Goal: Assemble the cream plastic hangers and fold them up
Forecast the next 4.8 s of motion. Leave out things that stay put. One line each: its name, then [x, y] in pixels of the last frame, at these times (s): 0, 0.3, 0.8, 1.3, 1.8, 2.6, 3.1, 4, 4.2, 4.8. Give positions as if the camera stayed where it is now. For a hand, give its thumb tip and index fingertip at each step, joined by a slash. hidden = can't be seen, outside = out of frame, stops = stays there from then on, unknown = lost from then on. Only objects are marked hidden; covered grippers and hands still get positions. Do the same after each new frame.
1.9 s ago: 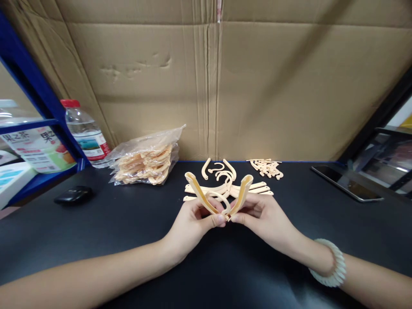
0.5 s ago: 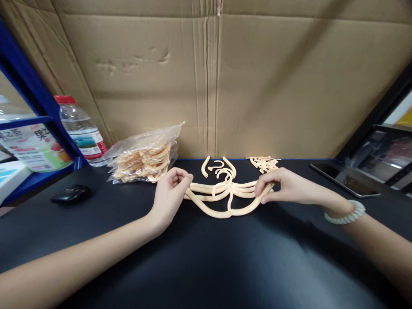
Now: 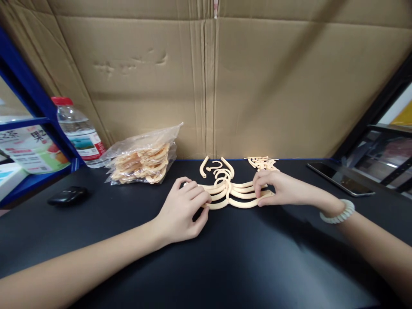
cream plastic folding hanger: [228, 201] [228, 197] [229, 195] [230, 192] [231, 191] [231, 192] [237, 191] [230, 190] stops
bunch of cream plastic hangers: [228, 188] [228, 188] [229, 186] [229, 184] [231, 184] [231, 183] [237, 182] [232, 181] stops
left hand: [207, 206]/[209, 208] [205, 202]/[208, 206] [204, 201]/[209, 197] [202, 198]/[213, 193] [203, 196]/[215, 190] [196, 199]/[212, 187] [210, 200]/[219, 186] [200, 194]/[209, 191] [200, 192]/[206, 194] [200, 181]/[204, 175]
right hand: [256, 203]/[260, 201] [256, 201]/[261, 198] [246, 195]/[239, 177] [243, 199]/[239, 181] [244, 197]/[238, 180] [246, 197]/[241, 179] [251, 195]/[244, 185] [250, 198]/[242, 174] [257, 197]/[247, 176] [243, 173]/[239, 173]

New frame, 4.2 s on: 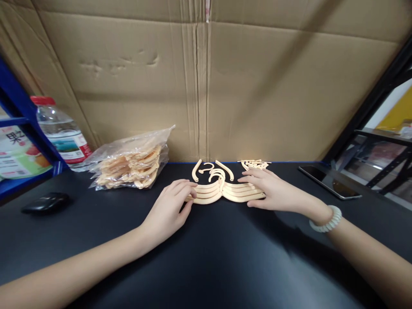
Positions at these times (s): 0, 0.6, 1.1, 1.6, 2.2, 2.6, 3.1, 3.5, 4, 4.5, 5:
curved cream hanger arm: [195, 170] [195, 170] [193, 165] [189, 171] [193, 199] [195, 199] [193, 201] [196, 204] [198, 206] [199, 208] [194, 202]
cream hanger hook: [209, 166] [209, 166] [215, 162] [225, 156] [217, 177] [231, 179] [236, 181] [231, 185] [229, 187] [229, 186] [231, 190]
left hand: [190, 198]/[196, 201] [190, 187]/[194, 181] [198, 167]/[196, 163] [193, 176]/[197, 167] [205, 199]/[201, 196] [204, 198]/[200, 196] [207, 204]/[202, 201] [205, 208]/[203, 204] [209, 211]/[206, 207] [211, 213]/[207, 212] [207, 202]/[204, 198]
right hand: [248, 203]/[238, 181] [234, 178]/[231, 178] [202, 170]/[199, 168] [222, 159]/[220, 161] [226, 196]/[224, 192] [225, 202]/[226, 190] [226, 195]/[224, 197] [225, 196]/[219, 198] [223, 200]/[219, 198] [221, 200]/[227, 204] [221, 201]/[221, 201]

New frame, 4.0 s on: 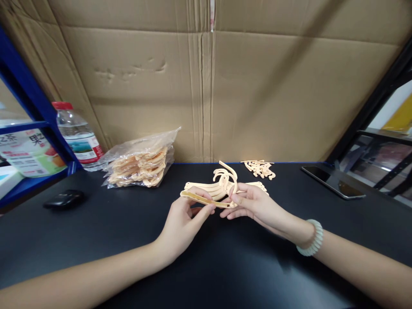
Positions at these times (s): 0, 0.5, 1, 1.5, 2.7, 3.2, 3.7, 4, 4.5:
curved cream hanger arm: [205, 201] [205, 202] [201, 197] [203, 193] [197, 190] [196, 189] [196, 189] [195, 191] [196, 195]
cream hanger hook: [234, 183] [233, 182] [236, 185] [228, 190] [218, 179] [215, 179] [213, 182] [209, 188] [211, 196]
curved cream hanger arm: [229, 167] [229, 167] [229, 167] [229, 167] [247, 162] [228, 167] [245, 159] [238, 174] [236, 186]
left hand: [215, 205]/[212, 201] [217, 207]/[213, 207] [213, 197]/[210, 193] [226, 212]/[219, 210] [219, 205]/[214, 202] [219, 203]/[214, 201] [221, 209]/[212, 204] [221, 211]/[211, 204] [222, 212]/[215, 208]
right hand: [228, 195]/[223, 194] [226, 195]/[231, 200] [226, 196]/[226, 196] [229, 191]/[227, 192] [252, 162]/[248, 164] [244, 172]/[241, 177] [242, 179]/[244, 176] [231, 193]/[231, 191] [224, 208]/[223, 200]

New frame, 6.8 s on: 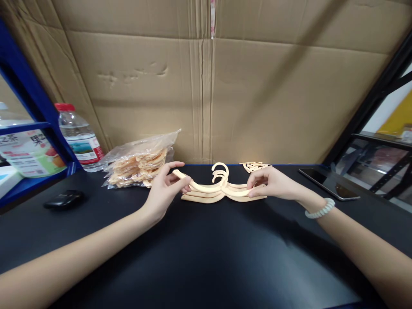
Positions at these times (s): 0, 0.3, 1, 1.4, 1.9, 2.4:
cream plastic folding hanger: [225, 196] [225, 196] [225, 190] stops
bunch of cream plastic hangers: [225, 189] [225, 189] [225, 183] [224, 180] stops
curved cream hanger arm: [196, 186] [203, 202] [203, 197] [204, 193] [207, 195] [210, 193]
cream hanger hook: [223, 169] [232, 182] [224, 174] stops
curved cream hanger arm: [245, 192] [247, 202] [242, 195] stops
left hand: [193, 179]/[187, 167] [200, 201]/[193, 197] [197, 196]/[193, 197] [192, 191]/[199, 183] [210, 193]/[206, 171] [210, 192]/[209, 180]
right hand: [247, 195]/[250, 193] [253, 203]/[254, 199] [247, 196]/[243, 191] [248, 194]/[240, 184] [235, 202]/[234, 179] [238, 195]/[234, 178]

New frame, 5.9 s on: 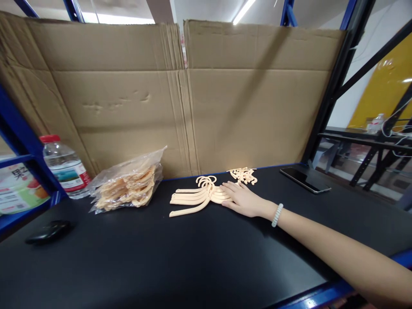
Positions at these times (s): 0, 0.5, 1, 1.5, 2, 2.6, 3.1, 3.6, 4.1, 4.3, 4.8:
curved cream hanger arm: [191, 210] [192, 209] [192, 203] [192, 205] [192, 205] [192, 205] [191, 205] [189, 199] [189, 196] stops
cream hanger hook: [209, 183] [209, 183] [209, 183] [209, 183] [209, 183] [209, 183] [209, 183] [208, 170] [201, 178] [198, 171] [196, 174]
small cream hanger clip extension: hidden hidden hidden hidden hidden hidden [245, 167] [242, 157] [243, 167] [248, 177] [242, 179]
right hand: [222, 202]/[219, 187] [221, 202]/[219, 187] [221, 198]/[217, 184] [250, 171]/[246, 170] [249, 178]/[245, 176] [247, 177]/[242, 179] [248, 166]/[246, 166] [250, 153]/[248, 154] [236, 178]/[235, 177] [234, 182]/[234, 181] [234, 186]/[237, 188]

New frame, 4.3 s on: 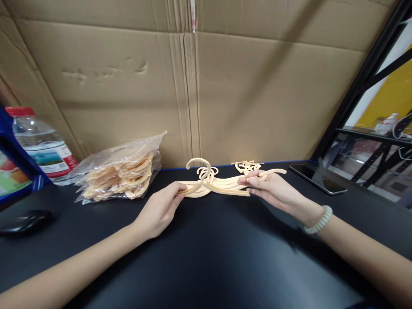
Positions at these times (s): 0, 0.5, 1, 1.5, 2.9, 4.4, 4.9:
cream plastic folding hanger: [213, 191] [213, 191] [213, 191] [213, 191] [213, 191] [213, 191] [210, 183]
curved cream hanger arm: [191, 190] [190, 191] [191, 191] [191, 191] [186, 188] [193, 221] [195, 217]
cream hanger hook: [202, 162] [200, 165] [202, 167] [203, 167] [194, 152] [212, 193] [208, 193]
curved cream hanger arm: [227, 191] [226, 191] [227, 191] [227, 191] [223, 180] [233, 215] [229, 212]
small cream hanger clip extension: [266, 173] [258, 176] [254, 177] [254, 176] [268, 172] hidden [276, 199]
left hand: [184, 194]/[189, 195] [183, 195]/[188, 194] [184, 196]/[187, 195] [183, 196]/[188, 196] [180, 193]/[186, 192] [194, 226]/[203, 200] [195, 210]/[198, 191]
right hand: [247, 178]/[246, 177] [248, 183]/[250, 185] [245, 186]/[243, 190] [243, 188]/[247, 190] [251, 176]/[248, 177] [242, 216]/[229, 192] [233, 213]/[223, 186]

